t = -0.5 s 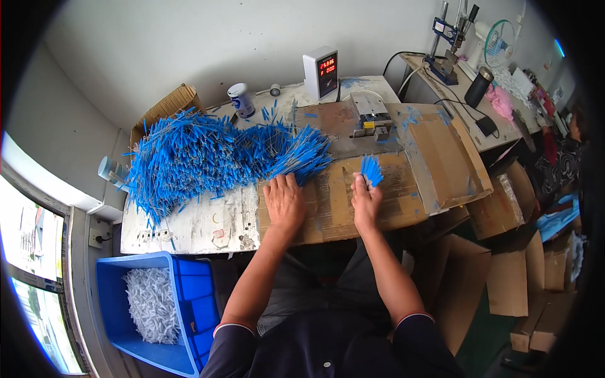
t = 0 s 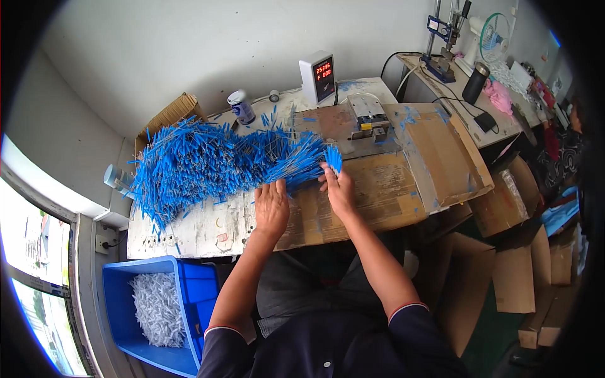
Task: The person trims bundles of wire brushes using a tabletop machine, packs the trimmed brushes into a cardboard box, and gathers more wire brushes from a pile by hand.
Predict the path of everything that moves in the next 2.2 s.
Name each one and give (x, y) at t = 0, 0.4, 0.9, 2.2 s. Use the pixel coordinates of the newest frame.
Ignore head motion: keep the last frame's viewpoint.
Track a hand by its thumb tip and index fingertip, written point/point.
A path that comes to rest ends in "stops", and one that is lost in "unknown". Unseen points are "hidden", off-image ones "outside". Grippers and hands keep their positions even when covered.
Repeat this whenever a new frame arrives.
small bundle of blue wire brushes: (333, 160) (338, 161) (343, 160) (363, 155)
loose bunch of blue wire brushes: (292, 167) (277, 172) (276, 160) (284, 163)
left hand: (278, 193)/(281, 187) (256, 193)/(254, 189) (277, 176)/(283, 177) (289, 179)/(295, 182)
right hand: (326, 169)/(322, 165) (329, 169)/(324, 168) (328, 165)/(327, 162) (351, 152)/(351, 148)

